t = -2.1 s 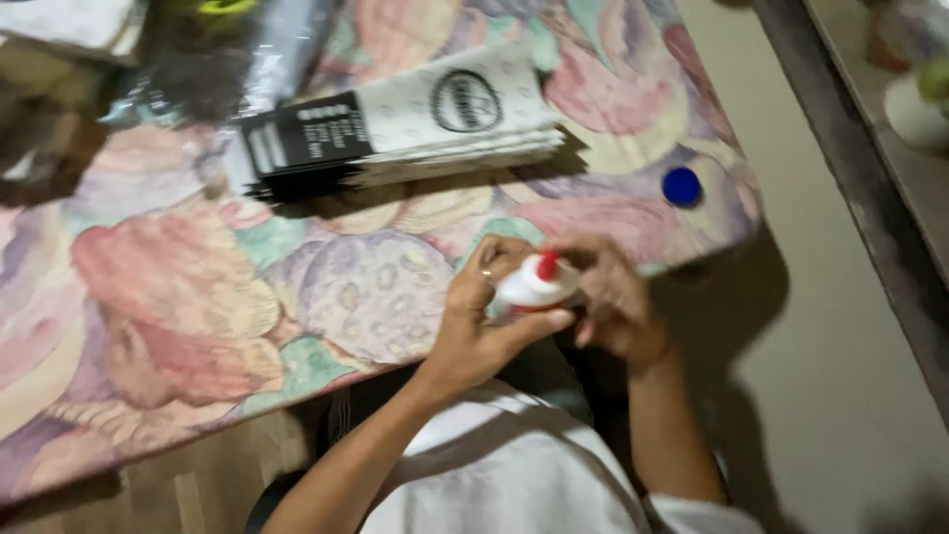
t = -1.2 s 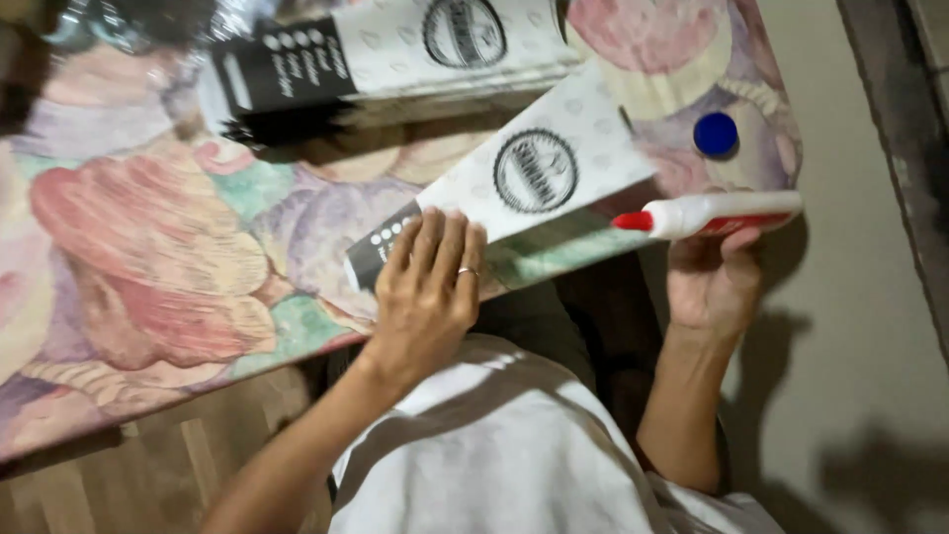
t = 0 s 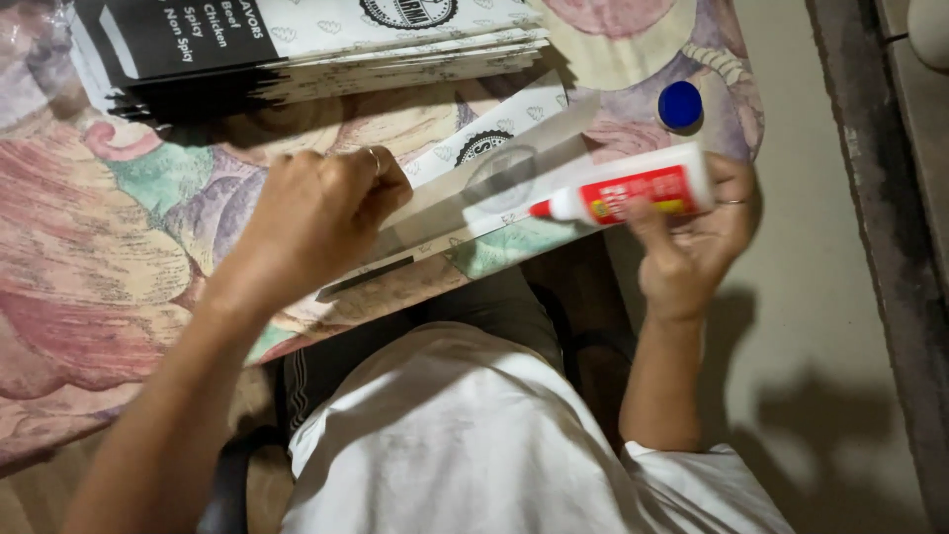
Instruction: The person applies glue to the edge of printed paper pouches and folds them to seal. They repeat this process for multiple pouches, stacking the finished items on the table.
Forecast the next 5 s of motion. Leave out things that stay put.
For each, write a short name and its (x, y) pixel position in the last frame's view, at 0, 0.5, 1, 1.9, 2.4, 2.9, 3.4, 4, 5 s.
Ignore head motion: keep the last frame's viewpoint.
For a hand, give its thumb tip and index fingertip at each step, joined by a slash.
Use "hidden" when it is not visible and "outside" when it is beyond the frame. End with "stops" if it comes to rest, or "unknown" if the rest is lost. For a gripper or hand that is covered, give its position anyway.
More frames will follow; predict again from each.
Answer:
white glue bottle with red nozzle: (630, 191) (659, 182) (637, 185) (539, 218) (524, 290) (596, 251) (647, 234) (676, 227) (735, 213)
printed shawarma paper pouch: (452, 200) (455, 196) (452, 200) (456, 181) (450, 193) (449, 199) (368, 236) (51, 284) (51, 284)
printed shawarma paper pouch: (326, 22) (326, 22) (326, 22) (326, 22) (326, 22) (326, 22) (326, 22) (321, 12) (456, 202)
left hand: (392, 184)/(379, 219) (399, 187)/(380, 201) (399, 177)/(394, 185) (389, 174)/(385, 195) (435, 289)/(432, 244) (375, 316)/(328, 288) (271, 293)/(267, 256) (262, 124)/(259, 24) (401, 261)/(420, 265)
right hand: (631, 196)/(692, 171) (665, 181)/(723, 166) (645, 189)/(700, 169) (559, 237)/(598, 195) (558, 283)/(555, 244) (631, 242)/(618, 181) (685, 221)/(670, 175) (726, 212)/(705, 179) (757, 220)/(811, 199)

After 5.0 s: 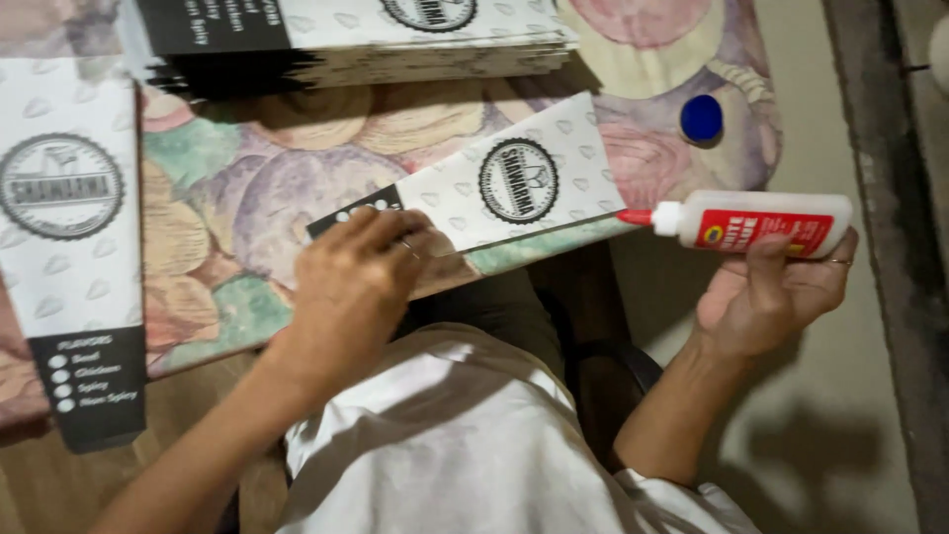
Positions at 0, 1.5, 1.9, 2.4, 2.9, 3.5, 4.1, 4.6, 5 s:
white glue bottle with red nozzle: (749, 224) (712, 215) (580, 231) (427, 251) (488, 301) (609, 266) (669, 254) (674, 257) (679, 268)
printed shawarma paper pouch: (474, 193) (478, 192) (478, 189) (490, 175) (474, 193) (474, 195) (281, 215) (63, 251) (63, 251)
left hand: (416, 248)/(434, 254) (407, 183)/(390, 207) (385, 177)/(386, 192) (410, 170)/(409, 185) (427, 278)/(446, 262) (319, 328)/(306, 310) (116, 269)/(80, 221) (160, 111)/(169, 43) (351, 80)/(322, 72)
right hand: (771, 231)/(826, 214) (721, 216)/(776, 215) (587, 235)/(635, 221) (431, 261)/(479, 232) (516, 310)/(518, 246) (628, 265)/(641, 240) (711, 246)/(692, 207) (712, 252)/(688, 213) (723, 262)/(695, 219)

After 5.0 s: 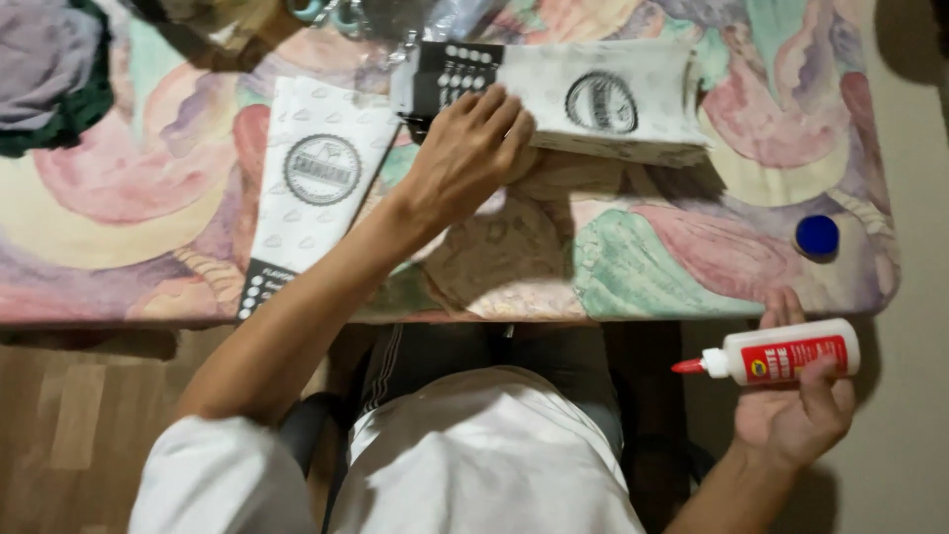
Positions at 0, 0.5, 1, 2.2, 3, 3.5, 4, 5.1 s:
white glue bottle with red nozzle: (780, 355) (738, 342) (850, 336) (659, 293) (688, 297) (654, 345) (688, 339) (745, 345)
printed shawarma paper pouch: (549, 92) (582, 257) (579, 245) (578, 242) (570, 250) (561, 251) (557, 252) (307, 215)
left hand: (534, 136)/(517, 126) (533, 290)/(546, 277) (514, 289)/(524, 284) (534, 218)/(526, 227) (515, 253)/(525, 268) (453, 316)/(496, 275) (531, 304)/(553, 268) (527, 147)/(538, 95)
right hand: (830, 354)/(802, 316) (782, 355)/(779, 310) (865, 347)/(920, 358) (666, 293)/(708, 285) (721, 315)/(718, 273) (681, 349)/(692, 320) (718, 339)/(735, 316) (782, 349)/(774, 304)

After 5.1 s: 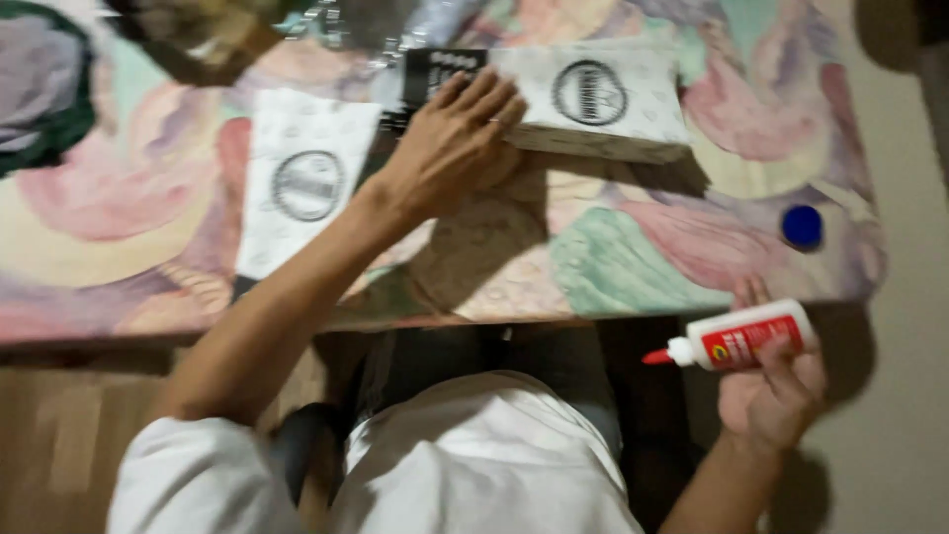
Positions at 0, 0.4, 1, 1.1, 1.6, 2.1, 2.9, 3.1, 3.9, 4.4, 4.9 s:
white glue bottle with red nozzle: (741, 337) (764, 336) (784, 317) (814, 315) (834, 302) (828, 291) (787, 272) (741, 268) (500, 269) (563, 325) (673, 319)
printed shawarma paper pouch: (541, 89) (560, 220) (563, 239) (562, 236) (562, 238) (559, 237) (578, 237) (571, 239) (560, 232) stops
left hand: (515, 150)/(524, 99) (513, 268)/(527, 241) (517, 281)/(534, 260) (517, 279)/(533, 263) (530, 272)/(534, 266) (516, 272)/(520, 272) (532, 224)/(509, 245) (523, 216)/(505, 245) (524, 214)/(526, 223) (505, 304)/(507, 298) (430, 323)/(472, 284)
right hand: (777, 338)/(768, 295) (810, 342)/(789, 300) (834, 319)/(826, 292) (853, 316)/(856, 319) (852, 308)/(889, 321) (849, 300)/(889, 304) (801, 273)/(844, 282) (755, 272)/(796, 268) (507, 281)/(537, 253) (579, 325)/(568, 266) (696, 309)/(689, 266)

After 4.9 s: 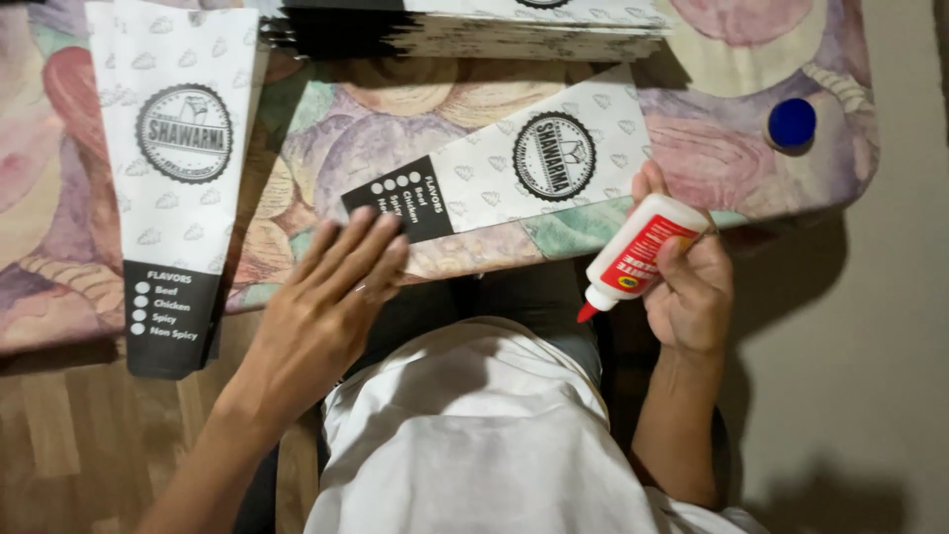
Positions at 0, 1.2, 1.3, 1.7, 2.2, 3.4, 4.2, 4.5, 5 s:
white glue bottle with red nozzle: (642, 252) (697, 247) (696, 248) (703, 250) (719, 262) (748, 133) (758, 139) stops
printed shawarma paper pouch: (504, 172) (152, 176) (157, 166) (111, 185) stops
printed shawarma paper pouch: (474, 7) (474, 7) (474, 7) outside (504, 131) (515, 181) stops
left hand: (367, 289)/(405, 242) (205, 145)/(135, 119) (238, 155)/(126, 91) (387, 39)/outside (443, 209)/(478, 175) (452, 222)/(459, 208) (435, 237)/(445, 226) (429, 239)/(471, 211) (472, 236)/(469, 246)
right hand: (667, 241)/(658, 188) (733, 241)/(727, 190) (733, 244)/(727, 192) (737, 247)/(729, 204) (759, 264)/(754, 210) (732, 124)/(770, 88) (621, 221)/(613, 215) (623, 220)/(615, 215) (535, 224)/(534, 224)

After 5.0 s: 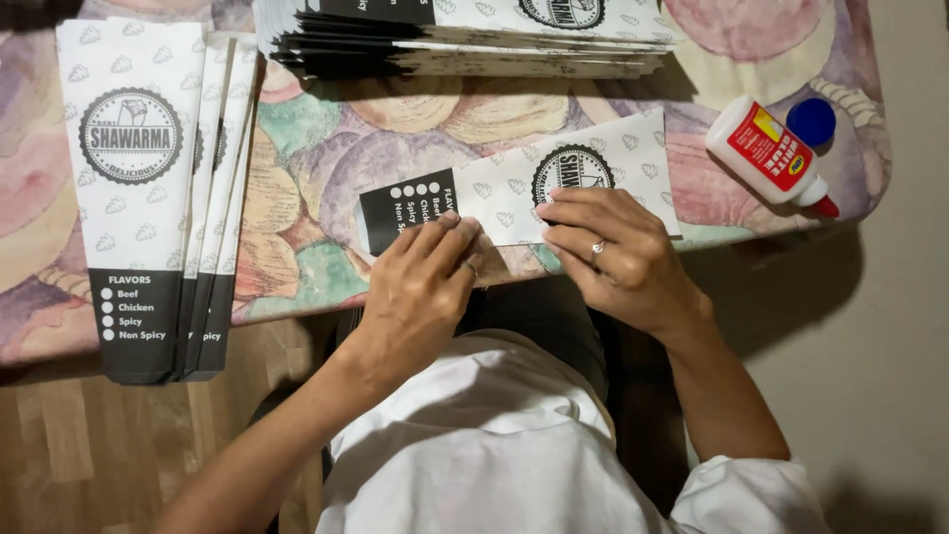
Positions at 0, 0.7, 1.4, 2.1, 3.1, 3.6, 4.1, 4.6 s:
white glue bottle with red nozzle: (768, 154) (768, 154) (768, 154) (764, 152) (746, 232) (722, 230) (476, 247) (649, 242)
printed shawarma paper pouch: (519, 190) (520, 195) (521, 196) (521, 194) (531, 195) (525, 190) (532, 167) (534, 189)
left hand: (480, 249)/(478, 258) (442, 229)/(457, 176) (396, 249)/(364, 187) (462, 245)/(465, 230) (444, 195)/(435, 200) (445, 178)/(406, 201) (440, 164)/(417, 183) (448, 228)/(462, 233)
right hand: (543, 237)/(543, 237) (574, 241)/(595, 133) (579, 241)/(613, 123) (766, 196)/(812, 133) (715, 238)/(840, 198) (697, 245)/(808, 233) (477, 266)/(554, 255) (658, 268)/(659, 210)

